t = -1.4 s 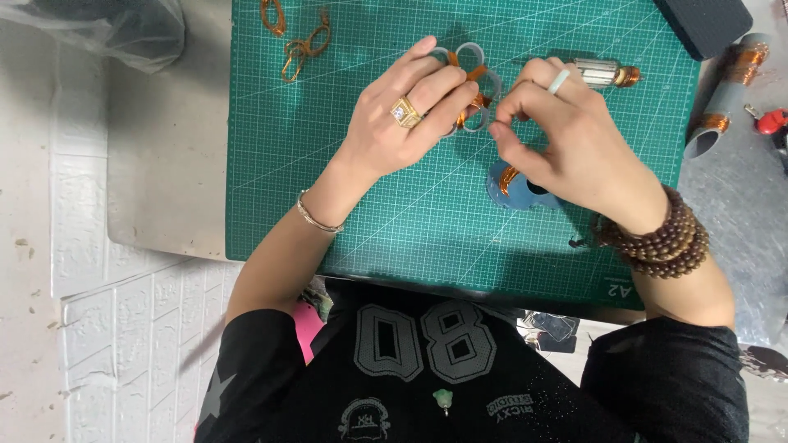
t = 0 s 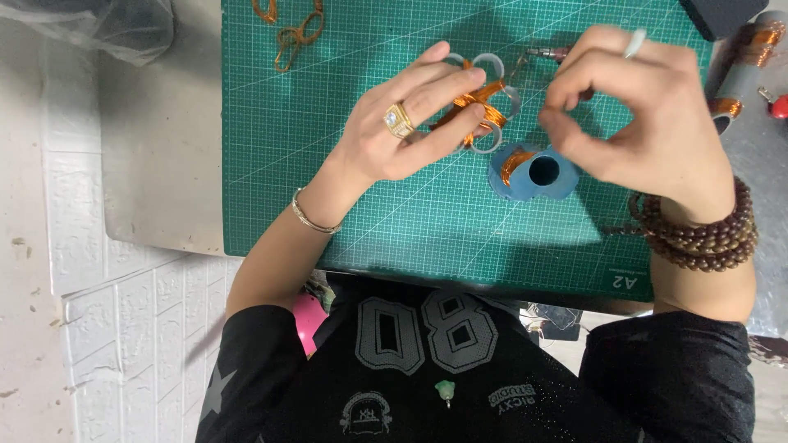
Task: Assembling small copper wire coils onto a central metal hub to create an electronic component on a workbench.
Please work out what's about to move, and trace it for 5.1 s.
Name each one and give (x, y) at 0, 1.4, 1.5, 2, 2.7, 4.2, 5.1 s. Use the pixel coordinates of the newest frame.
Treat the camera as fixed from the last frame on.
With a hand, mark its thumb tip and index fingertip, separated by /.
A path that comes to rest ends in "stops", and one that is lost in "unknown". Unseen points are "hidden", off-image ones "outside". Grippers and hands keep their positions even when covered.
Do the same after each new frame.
grey ring hub wound with copper wire: (478, 103) (486, 121) (484, 118) (484, 133) (452, 128) (435, 117) (424, 103)
thin copper wire strand: (524, 76) (524, 125) (519, 126) (535, 106) (531, 92) (483, 92) (481, 76)
left hand: (474, 107)/(483, 101) (485, 127)/(491, 128) (482, 117)/(488, 122) (491, 153)/(473, 117) (465, 137)/(472, 117) (471, 90)/(484, 87) (456, 79)/(481, 69)
right hand: (543, 103)/(561, 116) (530, 116)/(535, 129) (530, 114)/(536, 131) (544, 94)/(554, 105) (534, 79)/(531, 89) (495, 93)/(494, 96) (537, 54)/(485, 85)

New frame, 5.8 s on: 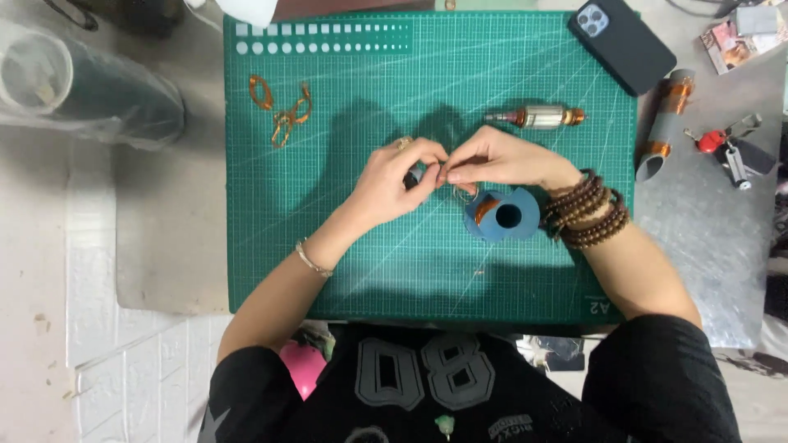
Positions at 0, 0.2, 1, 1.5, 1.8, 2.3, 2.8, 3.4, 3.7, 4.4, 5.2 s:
grey ring hub wound with copper wire: (414, 178) (416, 179) (407, 171) (399, 164) (404, 166) (395, 163) (402, 170) (395, 169) (403, 178) (395, 177) (394, 184)
thin copper wire strand: (445, 172) (443, 172) (432, 160) (425, 160) (428, 159) (425, 142) (430, 145) (429, 148) (439, 163) (432, 141) (430, 131)
left hand: (436, 167)/(447, 162) (435, 168)/(445, 162) (425, 165)/(421, 170) (411, 154)/(406, 159) (420, 149)/(418, 153) (415, 150)/(414, 145) (425, 157)/(421, 153) (415, 155)/(413, 158) (426, 170)/(422, 171) (417, 158)/(413, 157) (410, 148)/(410, 150)
right hand: (445, 179)/(437, 192) (441, 179)/(436, 187) (437, 161)/(444, 168) (430, 165)/(432, 172) (431, 166)/(421, 182) (435, 150)/(414, 121) (437, 150)/(430, 120) (442, 150)/(441, 143) (463, 135)/(457, 150) (457, 130)/(448, 141) (435, 141)/(445, 104)

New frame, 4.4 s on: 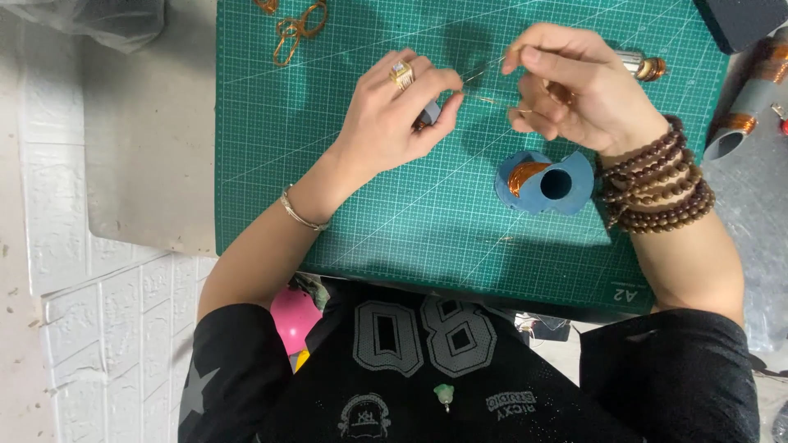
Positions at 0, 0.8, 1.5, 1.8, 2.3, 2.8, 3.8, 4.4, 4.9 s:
grey ring hub wound with copper wire: (428, 113) (425, 124) (416, 131) (428, 129) (424, 118) (416, 116) (427, 114) (436, 142) (437, 154)
thin copper wire strand: (484, 70) (481, 57) (493, 62) (513, 73) (489, 101) (483, 87) (480, 69) (491, 122) (493, 139)
left hand: (459, 91)/(455, 90) (452, 77)/(452, 80) (451, 77)/(468, 77) (462, 91)/(471, 95) (460, 98)/(465, 99) (445, 85)/(444, 103) (460, 87)/(455, 97) (478, 124)/(468, 125) (481, 143)/(476, 139)
right hand: (521, 58)/(506, 72) (483, 72)/(509, 20) (525, 73)/(523, 37) (620, 45)/(600, 52) (540, 83)/(525, 99) (530, 83)/(535, 98) (514, 124)/(500, 93) (513, 104)/(499, 100) (522, 115)/(514, 116)

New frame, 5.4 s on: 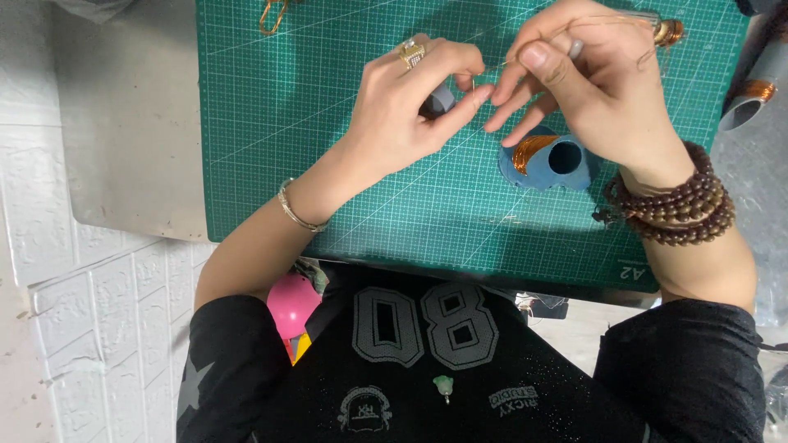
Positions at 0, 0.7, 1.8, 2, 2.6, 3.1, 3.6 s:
grey ring hub wound with copper wire: (437, 102) (419, 124) (423, 71) (427, 67) (431, 70) stops
thin copper wire strand: (499, 66) (492, 52) (488, 35) (496, 56) (515, 84) (484, 80) (494, 78)
left hand: (489, 82)/(476, 76) (435, 40)/(457, 78) (458, 40)/(466, 39) (450, 31)/(453, 38) (491, 87)/(490, 95) (476, 77)/(472, 91) (478, 72)/(492, 63)
right hand: (528, 50)/(512, 56) (541, 33)/(525, 44) (518, 70)/(505, 44) (570, 123)/(558, 119) unknown

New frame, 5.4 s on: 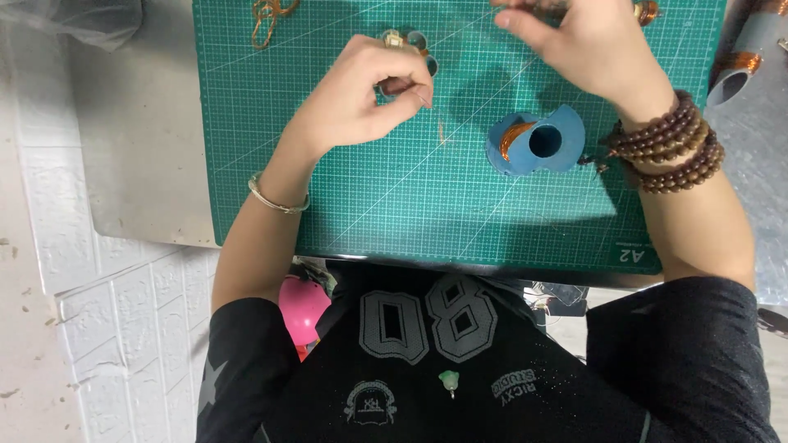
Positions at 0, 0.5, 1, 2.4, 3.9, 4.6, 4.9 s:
thin copper wire strand: (441, 121) (448, 70) (442, 12) hidden (508, 16) (502, 35) (483, 27)
metal motor armature: (640, 12) (640, 12) (587, 15) (686, 17) stops
left hand: (427, 90)/(425, 109) (400, 27)/(426, 64) (353, 3)/(410, 34) (345, 90)/(413, 45) (480, 51)/(499, 31) (488, 29)/(519, 11) outside

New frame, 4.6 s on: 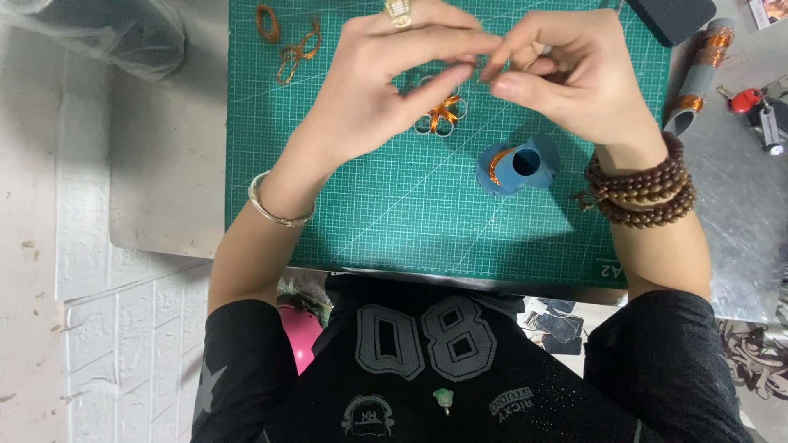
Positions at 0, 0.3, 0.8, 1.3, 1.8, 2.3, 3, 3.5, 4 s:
thin copper wire strand: (485, 66) (471, 61) (501, 85) (491, 74) (485, 69) (483, 110) (464, 95) (457, 79) (469, 73)
left hand: (474, 60)/(497, 46) (464, 27)/(481, 24) (480, 81)/(499, 51) (475, 59)/(488, 46) (447, 35)/(473, 26) (475, 113)/(486, 89) (418, 52)/(442, 44) (438, 74)/(444, 87) (449, 89)/(453, 87)
right hand: (498, 81)/(487, 74) (482, 60)/(474, 65) (505, 81)/(496, 112) (487, 103)/(512, 112) (473, 83)/(492, 110) (483, 113)/(493, 136) (462, 103)/(481, 130) (471, 88)/(463, 85) (484, 80)/(484, 69)

